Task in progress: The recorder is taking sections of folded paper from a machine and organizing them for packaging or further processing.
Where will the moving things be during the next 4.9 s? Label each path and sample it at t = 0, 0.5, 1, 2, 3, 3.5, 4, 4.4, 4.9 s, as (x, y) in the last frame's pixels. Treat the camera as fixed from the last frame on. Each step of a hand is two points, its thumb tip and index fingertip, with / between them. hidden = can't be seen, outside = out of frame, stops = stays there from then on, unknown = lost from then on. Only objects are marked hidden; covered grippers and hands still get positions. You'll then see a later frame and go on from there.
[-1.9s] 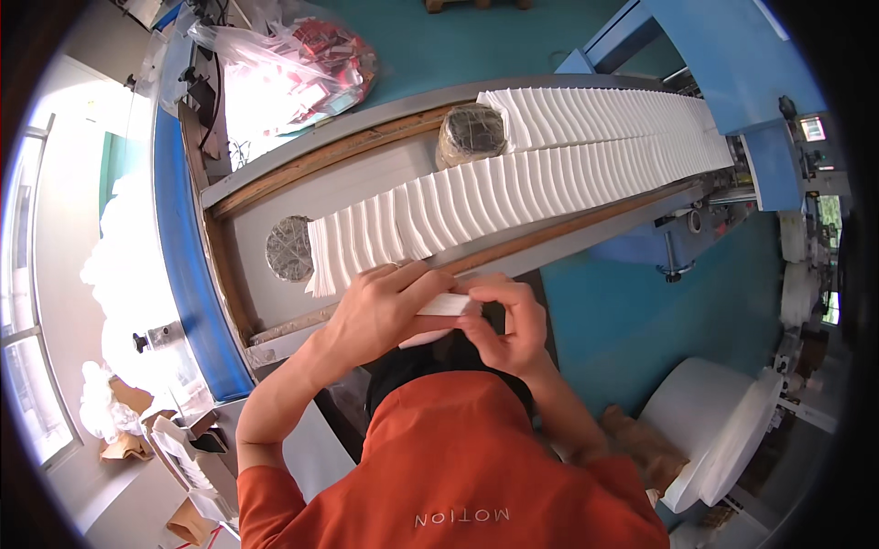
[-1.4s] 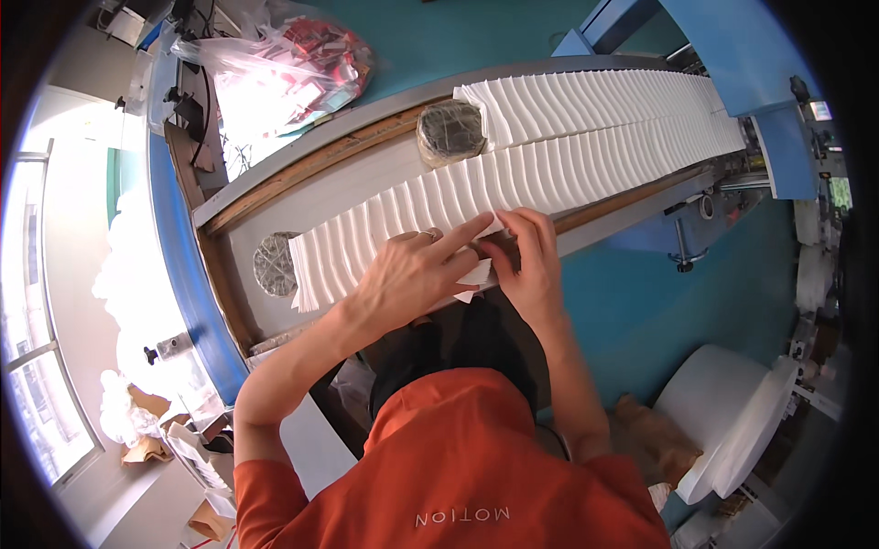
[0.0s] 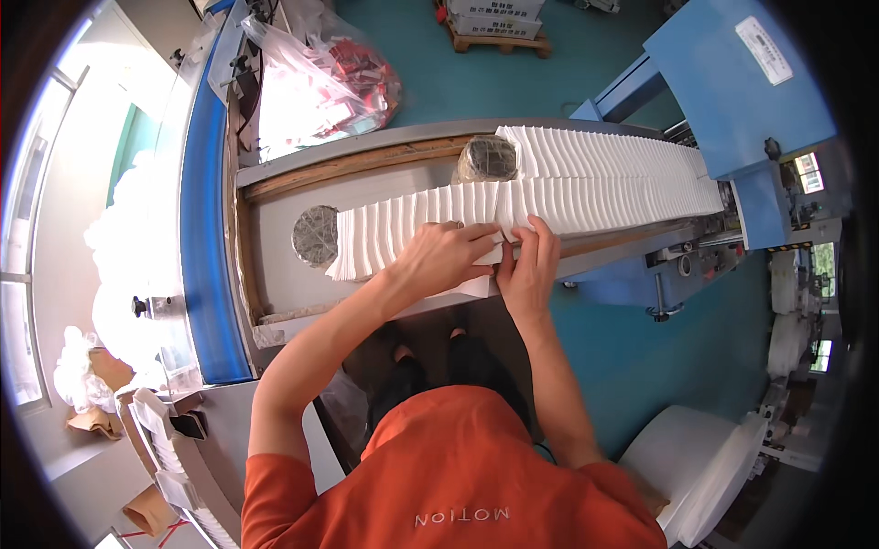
small white napkin stack: (470, 283) (395, 337) (314, 521) (313, 532) (313, 532) (313, 532) (313, 532) (313, 532) (309, 502)
small white napkin stack: hidden (268, 324) (247, 500) (246, 454) (263, 475) (236, 453) (246, 448) (242, 450) (178, 389)
single folded white napkin: hidden hidden (177, 503) (175, 491) (233, 506) (231, 454) hidden hidden hidden
left hand: (488, 271)/(485, 245) (385, 336)/(373, 335) (312, 525)/(313, 541) (261, 483)/(266, 481) (249, 472)/(245, 456) (241, 452)/(236, 434) (271, 441)/(256, 436) (264, 442)/(246, 448) (320, 506)/(320, 514)
right hand: (513, 243)/(517, 231) (307, 364)/(295, 345) (235, 494)/(230, 490) (161, 471)/(155, 469) (215, 461)/(220, 477) (235, 418)/(225, 430) (266, 429)/(218, 414) (252, 414)/(230, 413) (254, 457)/(227, 455)

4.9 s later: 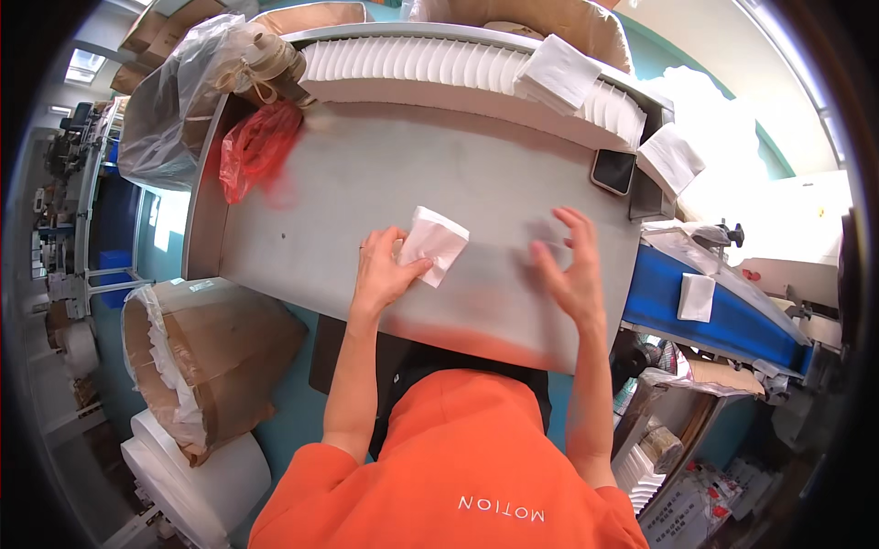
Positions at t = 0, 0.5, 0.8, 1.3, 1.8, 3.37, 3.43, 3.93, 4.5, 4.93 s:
small white napkin stack: (434, 246) (518, 251) (532, 253) (539, 246) (509, 218) (516, 262) (525, 269) (551, 245) (686, 285) (686, 285)
single folded white napkin: hidden hidden hidden hidden (570, 72) (494, 204) (510, 228) (552, 248) hidden hidden
crumpled white napkin: hidden hidden (467, 266) (394, 207) (331, 159) (331, 159) (331, 159) (331, 159) hidden hidden
creased white napkin: hidden hidden hidden hidden (413, 133) (413, 133) (413, 133) (413, 133) (441, 122) hidden
left hand: (423, 261)/(406, 243) (471, 250)/(461, 233) (499, 260)/(489, 245) (502, 244)/(504, 235) (482, 196)/(481, 187) (472, 187)/(507, 200) (478, 182)/(520, 198) (544, 221)/(558, 220) (448, 147)/(440, 124) (201, 303)/(226, 318)
right hand: (552, 255)/(573, 216) (520, 265)/(531, 243) (534, 264)/(538, 246) (528, 260)/(530, 226) (517, 233)/(514, 213) (554, 185)/(540, 174) (557, 229)/(545, 225) (591, 273)/(603, 251) (616, 247)/(634, 237) (486, 235)/(484, 233)

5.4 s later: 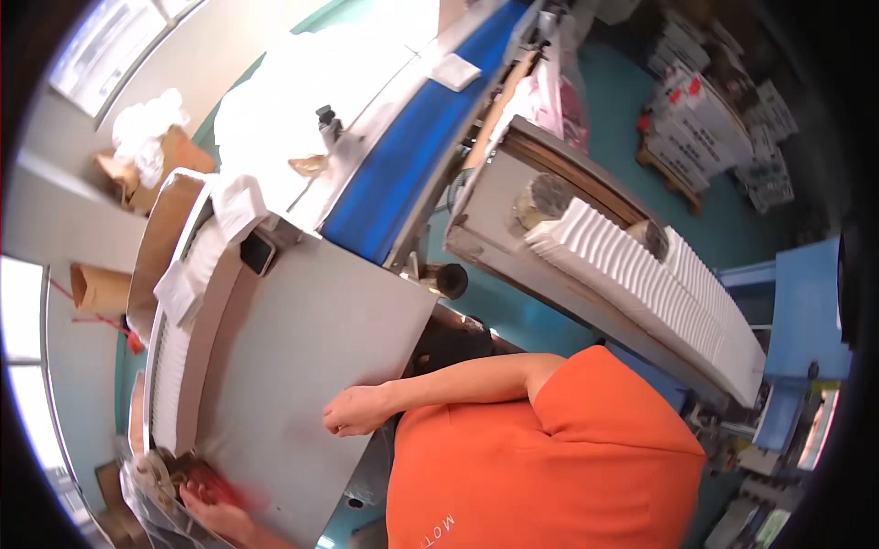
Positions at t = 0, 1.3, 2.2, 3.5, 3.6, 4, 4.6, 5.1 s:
long row of folded white napkins: (625, 274) (648, 292) (651, 303) (348, 393) (328, 439) (283, 461) (267, 451) (273, 451)
left hand: (186, 490)/(182, 482) (533, 206)/(506, 200) (518, 210)/(493, 201) (326, 473)/(298, 463) (349, 509)/(330, 509) (395, 470)/(394, 477) (365, 453)/(386, 439) (195, 445)/(192, 466)
right hand: (341, 433)/(337, 428) (701, 345)/(706, 350) (698, 349)/(707, 352) (431, 298)/(425, 236) (343, 345)/(324, 293) (217, 447)/(196, 449) (381, 415)/(395, 411) (373, 423)/(383, 377)

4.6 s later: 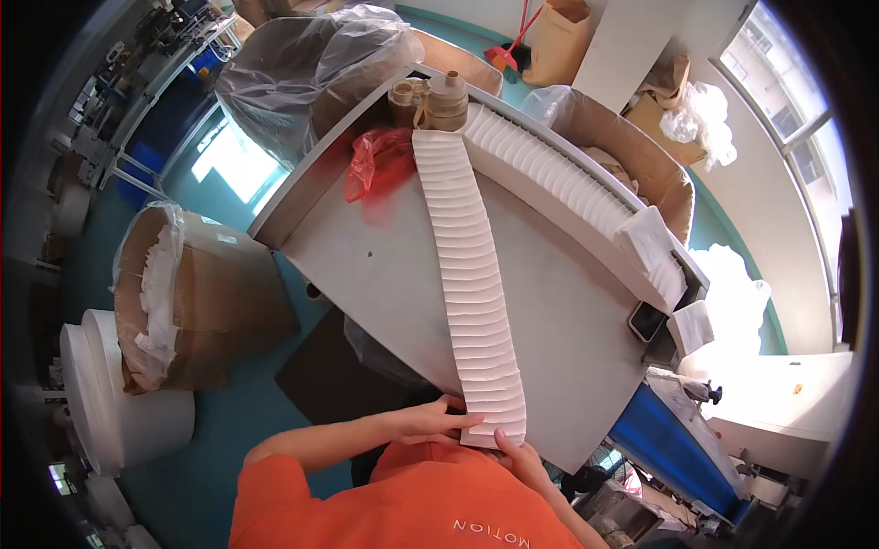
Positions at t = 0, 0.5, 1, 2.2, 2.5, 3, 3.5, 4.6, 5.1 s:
long row of folded white napkins: (471, 281) (466, 291) (490, 351) (510, 355) (485, 337) (537, 370) (513, 353) (515, 363) (524, 373)
small white napkin stack: hidden hidden hidden (674, 423) (676, 438) (698, 448) (693, 446) (686, 423) (744, 491)
left hand: (474, 414)/(463, 414) (468, 163)/(433, 139) (405, 232)/(363, 217) (402, 250)/(377, 242) (404, 249)/(378, 240) (628, 413)/(621, 401) (614, 414)/(606, 402) (619, 403)/(634, 359) (622, 387)/(633, 361)
right hand: (503, 429)/(488, 425) (499, 422)/(519, 416) (610, 406)/(599, 410) (637, 411)/(613, 405) (662, 430)/(632, 418) (673, 418)/(680, 433) (681, 441)/(683, 439) (628, 399)/(641, 392) (619, 413)/(615, 406)

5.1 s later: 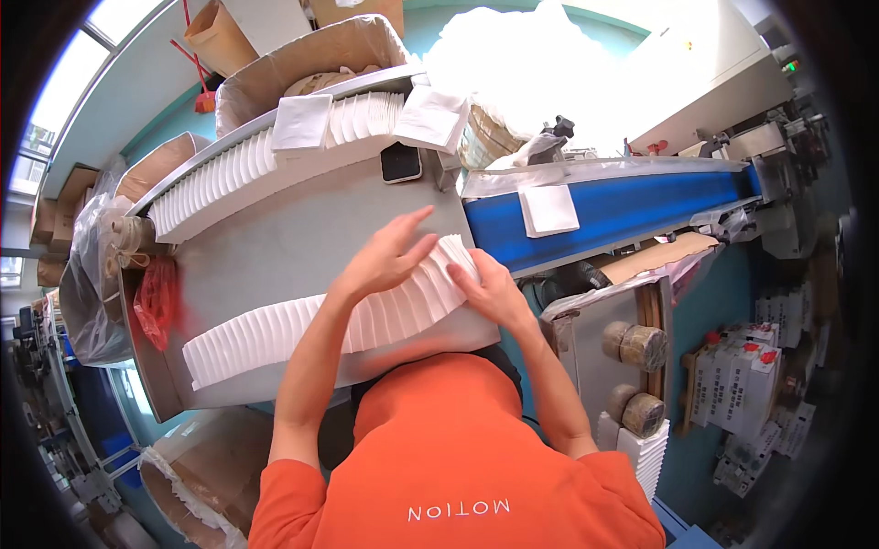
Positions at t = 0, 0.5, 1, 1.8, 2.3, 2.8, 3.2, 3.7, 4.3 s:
long row of folded white napkins: (343, 323) (336, 319) (343, 317) (339, 312) (341, 303) (340, 296) (344, 292) (346, 288) (350, 285)
small white napkin stack: hidden (438, 290) (454, 256) (615, 221) (615, 221) (615, 221) (615, 221) (615, 221) hidden
small white napkin stack: hidden hidden hidden (448, 297) (669, 200) stops
small white napkin stack: hidden hidden hidden hidden (476, 273) (547, 216) stops
small white napkin stack: hidden hidden hidden hidden hidden (457, 277) (722, 183) stops
left hand: (424, 242)/(417, 209) (178, 361)/(190, 365) (185, 351)/(193, 348) (208, 345)/(200, 346) (216, 344)/(208, 347) (224, 338)/(213, 342) (227, 334)/(215, 338) (233, 325)/(219, 330) (238, 317)/(224, 320)
right hand: (453, 262)/(461, 253) (474, 266)/(463, 267) (498, 255)/(483, 260) (473, 283)/(466, 278) (474, 274)/(464, 271) (473, 269)/(460, 266) (461, 252)/(457, 251) (454, 247)/(453, 250) (461, 247)/(464, 248)

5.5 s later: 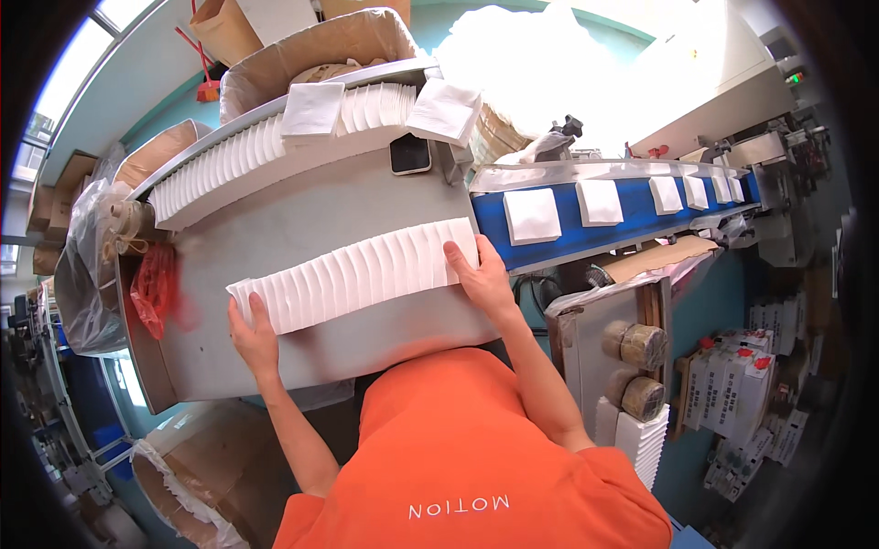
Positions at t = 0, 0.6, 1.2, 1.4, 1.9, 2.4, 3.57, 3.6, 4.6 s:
long row of folded white napkins: (357, 274) (356, 276) (359, 276) (359, 278) (359, 280) (360, 281) (378, 274) (382, 275) (394, 268)
small white napkin stack: hidden hidden hidden (482, 244) (699, 189) stops
small white napkin stack: hidden hidden hidden hidden (467, 264) (669, 194) stops
small white napkin stack: hidden hidden hidden hidden hidden (457, 268) (642, 191) stops
small white napkin stack: hidden hidden hidden hidden hidden hidden (490, 247) (499, 233) (568, 209)
left hand: (251, 297)/(233, 297) (260, 295)/(241, 295) (267, 291)/(246, 290) (270, 290)/(248, 289) (277, 288)/(254, 286) (282, 286)/(259, 283) (300, 285)/(273, 278) (300, 284)/(274, 276) (335, 279)/(289, 256)
right hand: (461, 240)/(460, 243) (465, 240)/(463, 244) (460, 246)/(453, 251) (486, 252)/(479, 252) (477, 264)/(472, 259) (472, 261)/(465, 259) (479, 258)/(470, 258) (490, 248)/(479, 251) (486, 231)/(474, 237)

